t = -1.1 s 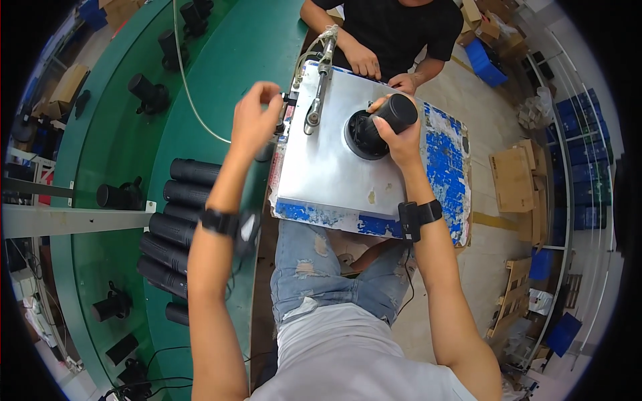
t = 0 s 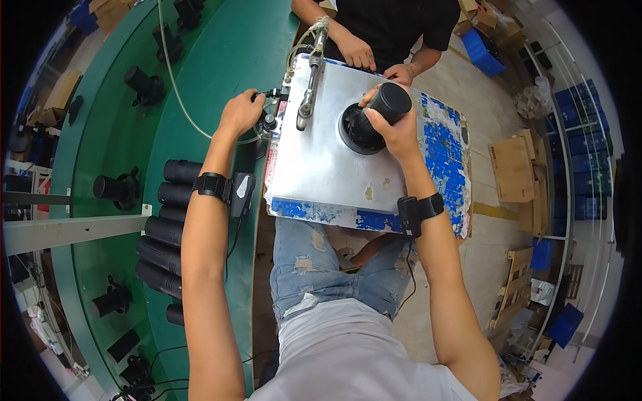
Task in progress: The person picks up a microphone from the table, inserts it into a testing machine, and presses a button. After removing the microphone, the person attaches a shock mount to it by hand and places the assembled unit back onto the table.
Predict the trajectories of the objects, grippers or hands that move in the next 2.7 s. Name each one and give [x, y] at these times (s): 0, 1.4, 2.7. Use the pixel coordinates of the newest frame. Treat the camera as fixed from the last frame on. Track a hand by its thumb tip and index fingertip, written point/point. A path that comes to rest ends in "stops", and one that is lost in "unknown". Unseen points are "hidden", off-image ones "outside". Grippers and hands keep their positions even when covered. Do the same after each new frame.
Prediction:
black cylindrical microphone with shock mount: [377, 114] [400, 274] [111, 237]
left hand: [263, 95]/[253, 91] [361, 326]/[340, 207] [113, 228]/[95, 239]
right hand: [368, 113]/[378, 94] [430, 336]/[435, 192] [380, 237]/[380, 212]

